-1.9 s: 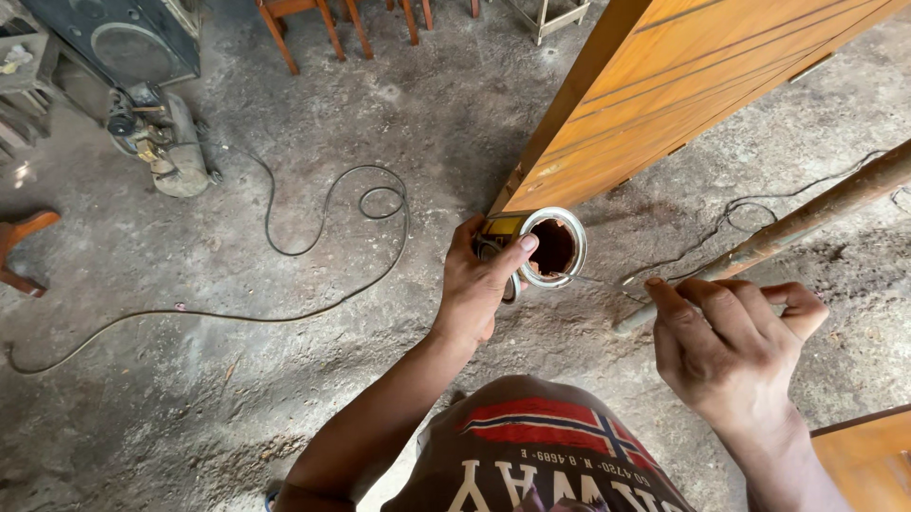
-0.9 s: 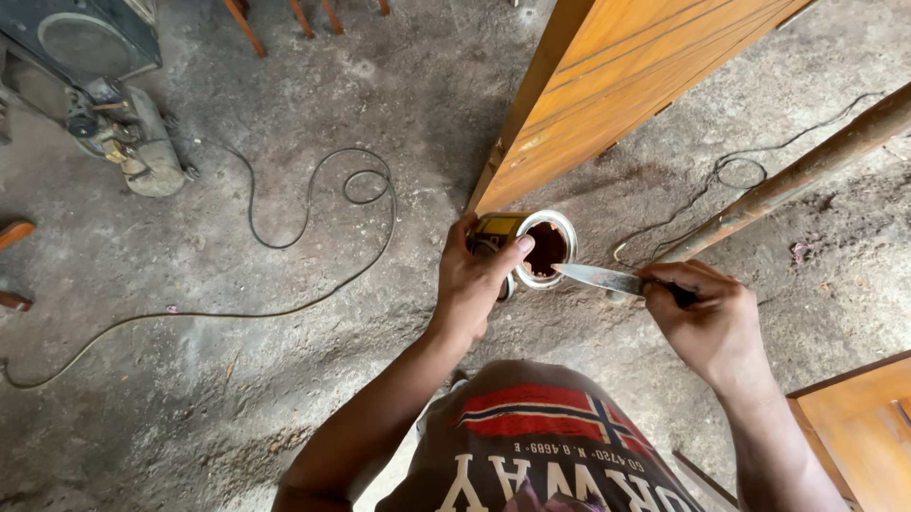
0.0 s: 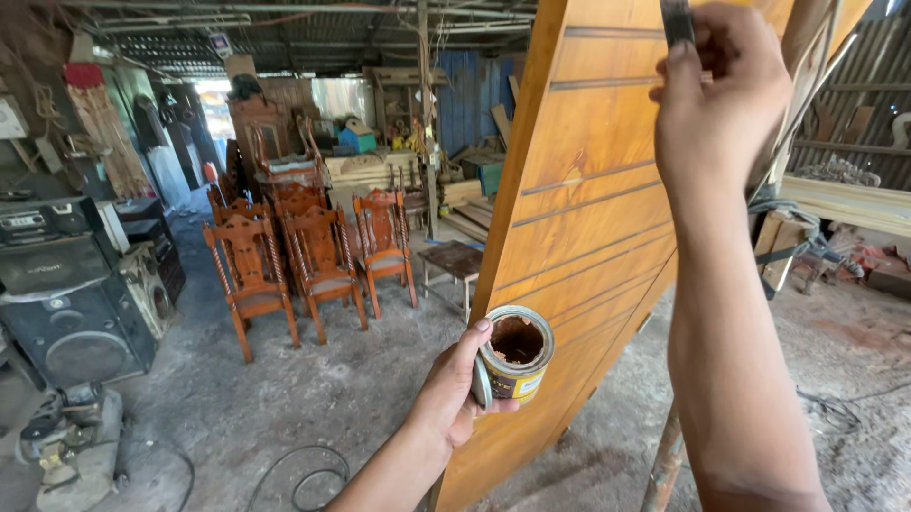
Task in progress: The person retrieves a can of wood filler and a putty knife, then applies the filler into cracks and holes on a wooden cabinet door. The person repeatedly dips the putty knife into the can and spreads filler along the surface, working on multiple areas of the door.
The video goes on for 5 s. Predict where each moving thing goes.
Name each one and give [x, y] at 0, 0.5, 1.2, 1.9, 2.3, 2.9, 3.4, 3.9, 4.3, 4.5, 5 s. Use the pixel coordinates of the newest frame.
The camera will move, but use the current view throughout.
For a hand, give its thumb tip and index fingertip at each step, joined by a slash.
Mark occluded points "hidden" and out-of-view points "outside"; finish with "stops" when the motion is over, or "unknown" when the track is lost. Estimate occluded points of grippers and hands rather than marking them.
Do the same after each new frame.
yellow wood filler can with lid: [514, 354] [508, 354] [502, 379] [486, 425] [492, 456] [496, 449] [496, 458] [506, 479] [509, 473] [513, 475] [501, 477]
pointed metal putty knife: [678, 26] outside [657, 18] [514, 420] [514, 462] [551, 447] [530, 475] [541, 504] [565, 483] [569, 472] [560, 488]
left hand: [482, 323]/[508, 334] [478, 325]/[500, 333] [469, 355]/[489, 357] [485, 430]/[451, 398] [499, 470]/[459, 421] [478, 442]/[464, 420] [498, 482]/[462, 419] outside/[480, 437] [513, 487]/[473, 433] [501, 471]/[479, 438] [489, 499]/[471, 434]
right hand: [690, 53]/[690, 37] outside [641, 3]/outside [539, 439]/[528, 413] [533, 494]/[517, 481] [580, 446]/[568, 439] [553, 497]/[548, 473] outside [584, 476]/[575, 477] [595, 475]/[587, 469] [597, 502]/outside

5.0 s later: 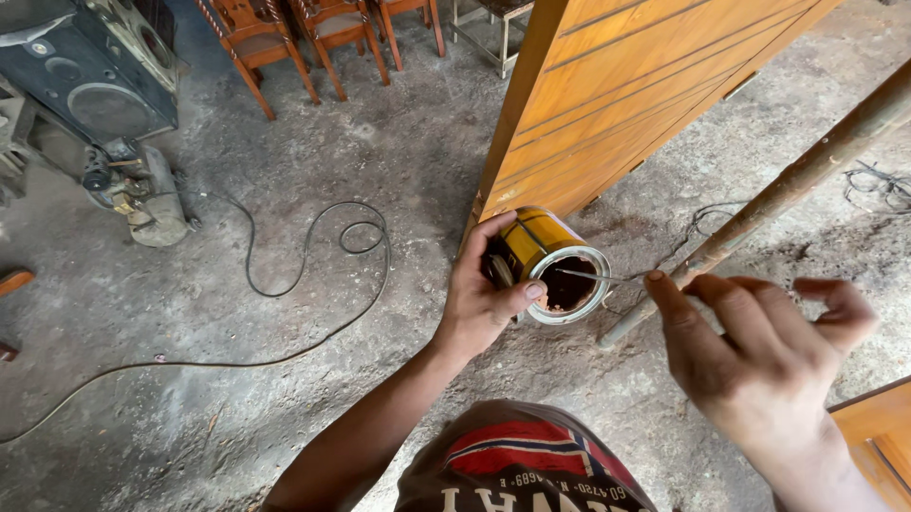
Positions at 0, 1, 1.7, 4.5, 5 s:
yellow wood filler can with lid: [552, 265] [567, 287] [568, 290] outside [638, 8]
pointed metal putty knife: [623, 279] hidden [636, 300] hidden hidden
left hand: [539, 287]/[518, 218] [580, 337]/[538, 244] [554, 283]/[531, 250] outside outside
right hand: [667, 295]/[681, 309] [613, 336]/[594, 320] [665, 301]/[668, 299] unknown

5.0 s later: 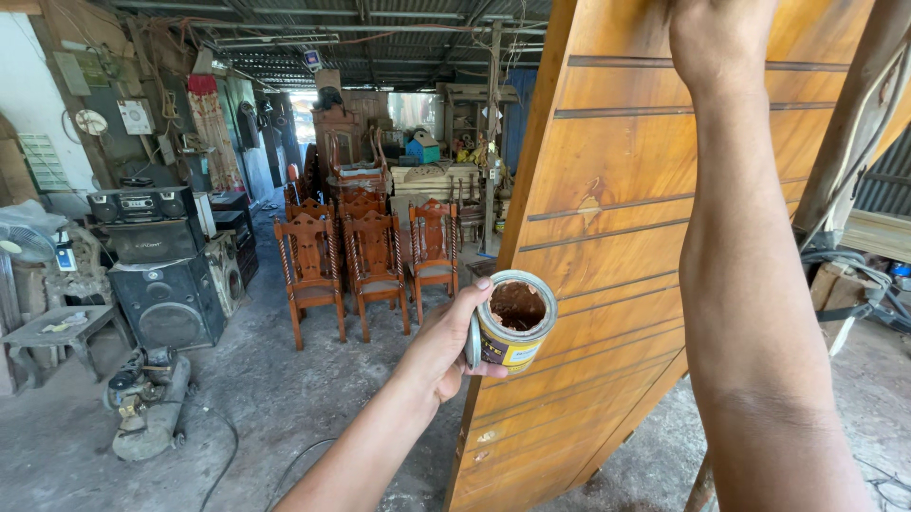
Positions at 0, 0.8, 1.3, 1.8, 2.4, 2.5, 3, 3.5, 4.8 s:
yellow wood filler can with lid: [512, 320] [506, 322] [513, 345] [512, 510] outside outside outside outside [506, 434]
pointed metal putty knife: hidden hidden hidden [573, 446] outside outside [609, 507] [611, 473] [524, 298]
left hand: [483, 279]/[505, 296] [481, 284]/[500, 301] [483, 311]/[500, 323] [480, 469]/[510, 481] [550, 498]/[567, 508] [554, 511]/outside outside outside [480, 421]/[487, 425]

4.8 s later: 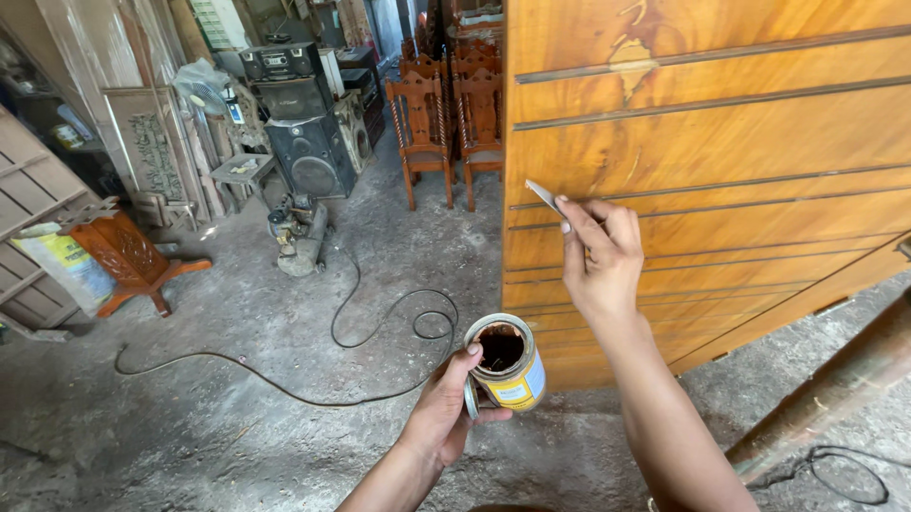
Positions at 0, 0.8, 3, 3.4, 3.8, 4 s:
yellow wood filler can with lid: [507, 361] [493, 353] [576, 352] [563, 361] [534, 411] [506, 453]
pointed metal putty knife: [561, 208] [583, 204] hidden outside [714, 309] [637, 487]
left hand: [473, 343]/[495, 343] [460, 336]/[482, 337] [556, 328]/[561, 330] [545, 339]/[551, 342] [509, 387]/[528, 389] [492, 432]/[508, 423]

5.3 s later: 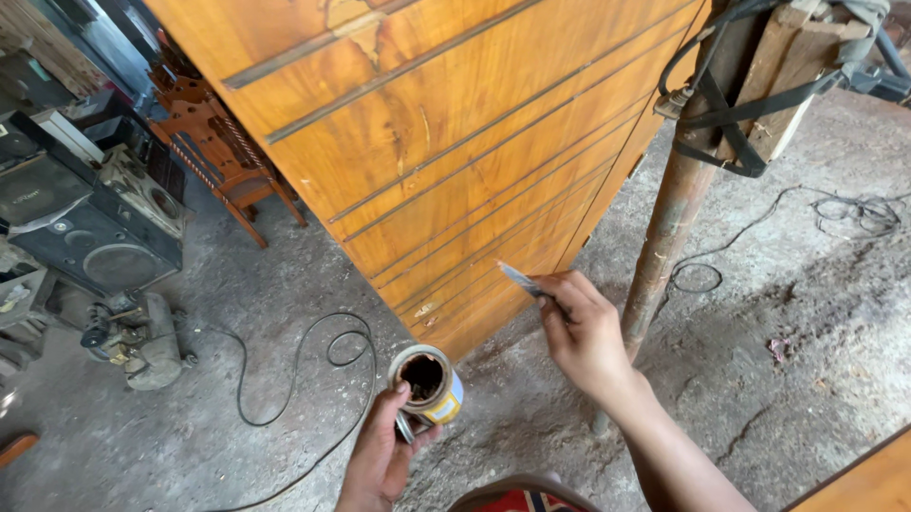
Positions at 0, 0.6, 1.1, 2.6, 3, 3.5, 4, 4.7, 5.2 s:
yellow wood filler can with lid: [427, 384] [431, 367] [438, 354] [447, 290] [461, 284] [460, 297] [452, 314] [376, 452] [392, 466]
pointed metal putty knife: [531, 287] [534, 272] [568, 126] hidden hidden hidden hidden [604, 479] [556, 455]
left hand: [399, 384]/[415, 380] [400, 368]/[417, 367] [407, 349]/[425, 341] [416, 280]/[432, 280] [430, 276]/[447, 275] [429, 288]/[445, 289] [421, 313]/[439, 305] [338, 451]/[366, 445] [353, 462]/[379, 456]
right hand: [550, 298]/[538, 281] [546, 285]/[536, 266] [571, 146]/[567, 122] unknown

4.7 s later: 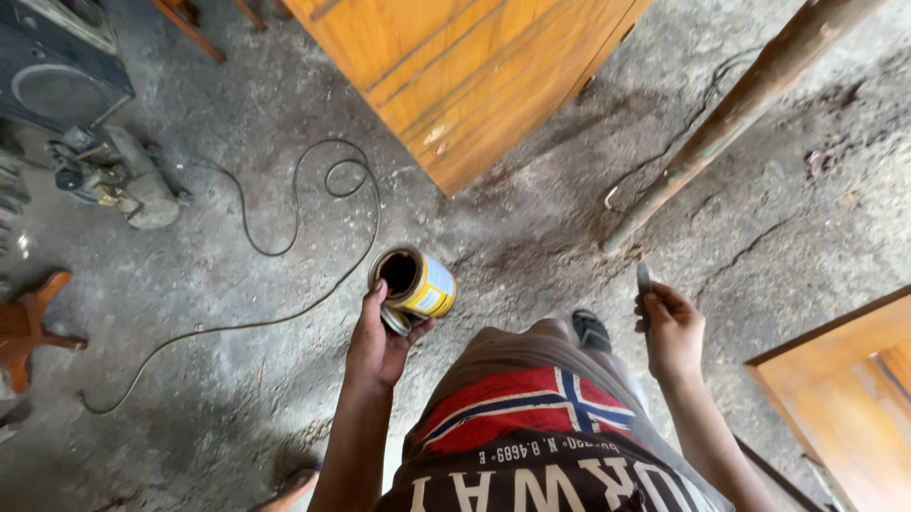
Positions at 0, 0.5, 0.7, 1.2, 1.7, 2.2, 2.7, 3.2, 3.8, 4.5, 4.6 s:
yellow wood filler can with lid: [416, 282] [435, 292] [436, 290] [454, 269] [449, 263] [445, 264] [446, 261] [444, 263] [449, 269] [451, 305] [448, 314]
pointed metal putty knife: [645, 284] [602, 267] [588, 228] [529, 131] [511, 98] [510, 95] [506, 100] [508, 103] [509, 106] [568, 250] [580, 277]
left hand: [378, 284]/[403, 276] [396, 292]/[419, 285] [401, 291]/[423, 282] [426, 276]/[438, 268] [423, 271]/[432, 263] [420, 272]/[430, 264] [421, 269]/[430, 266] [422, 273]/[430, 266] [425, 278]/[433, 272] [425, 308]/[436, 300] [427, 323]/[434, 315]
right hand: [649, 295]/[643, 284] [604, 278]/[597, 271] [595, 241]/[588, 237] [539, 143]/[532, 125] [522, 119]/[514, 96] [520, 122]/[512, 93] [519, 127]/[510, 102] [518, 120]/[510, 97] [519, 130]/[515, 107] [569, 253]/[560, 238] [585, 289]/[577, 272]

